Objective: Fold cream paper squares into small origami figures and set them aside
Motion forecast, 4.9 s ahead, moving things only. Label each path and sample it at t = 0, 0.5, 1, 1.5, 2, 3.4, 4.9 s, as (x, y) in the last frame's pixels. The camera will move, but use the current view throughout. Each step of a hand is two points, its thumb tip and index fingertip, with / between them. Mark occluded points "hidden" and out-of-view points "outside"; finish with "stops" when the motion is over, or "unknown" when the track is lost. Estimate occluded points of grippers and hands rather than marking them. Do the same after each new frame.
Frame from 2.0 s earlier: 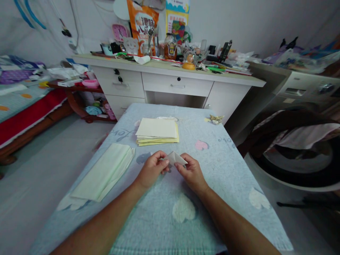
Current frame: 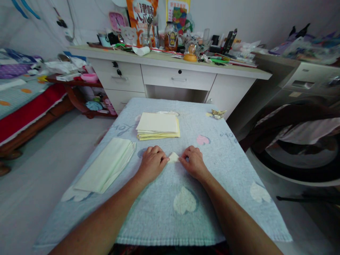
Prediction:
left hand: (169, 158)/(166, 161) (168, 159)/(165, 161) (168, 159)/(164, 162) (167, 160)/(176, 157) (171, 161)/(175, 158) (169, 161)/(175, 156) (164, 161)/(170, 150)
right hand: (180, 158)/(182, 161) (180, 158)/(182, 160) (179, 158)/(182, 160) (180, 158)/(182, 160) (183, 157)/(185, 158) (179, 159)/(184, 140) (173, 159)/(180, 140)

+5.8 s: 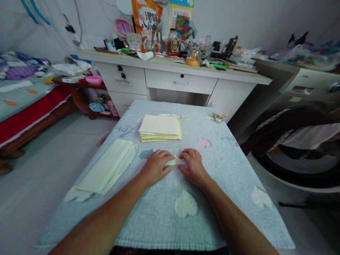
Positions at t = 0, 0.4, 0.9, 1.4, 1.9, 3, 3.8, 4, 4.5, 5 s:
left hand: (173, 168)/(176, 159) (173, 166)/(177, 158) (172, 161)/(173, 152) (175, 163)/(174, 153) (171, 163)/(175, 154) (177, 161)/(175, 157) (177, 162)/(175, 159) (174, 160)/(172, 157) (171, 163)/(175, 163) (173, 169)/(173, 166)
right hand: (180, 165)/(179, 159) (180, 166)/(179, 160) (178, 161)/(183, 159) (177, 161)/(180, 163) (181, 163)/(178, 160) (177, 161)/(178, 163) (177, 161)/(178, 159) (180, 169)/(179, 158) (183, 168)/(178, 164) (180, 168)/(176, 166)

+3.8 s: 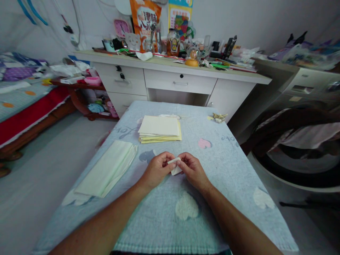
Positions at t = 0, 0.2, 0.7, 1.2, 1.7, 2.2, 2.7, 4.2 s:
left hand: (178, 163)/(175, 161) (174, 162)/(172, 158) (171, 165)/(175, 164) (173, 170)/(173, 167) (171, 165)/(171, 167) (171, 162)/(170, 165) (170, 162)/(168, 164) (167, 164)/(173, 162)
right hand: (178, 162)/(178, 160) (180, 170)/(179, 159) (184, 170)/(178, 165) (181, 169)/(177, 167) (179, 166)/(179, 166) (179, 162)/(180, 164) (179, 161)/(181, 163) (179, 162)/(180, 161)

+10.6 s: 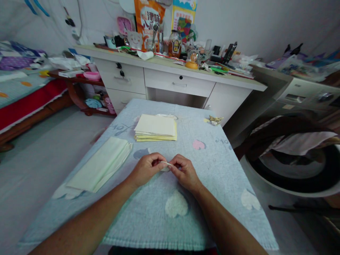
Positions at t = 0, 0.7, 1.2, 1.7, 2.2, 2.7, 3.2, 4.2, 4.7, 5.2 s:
small folded cream paper: (167, 165) (174, 161) (173, 163) (171, 165) (170, 163) (167, 165) (168, 162) stops
right hand: (168, 166)/(169, 170) (168, 165)/(171, 163) (169, 167)/(171, 168) (177, 166)/(172, 164) (177, 167)/(171, 163) (175, 168)/(170, 168) (172, 165)/(170, 165) (172, 161)/(173, 163) stops

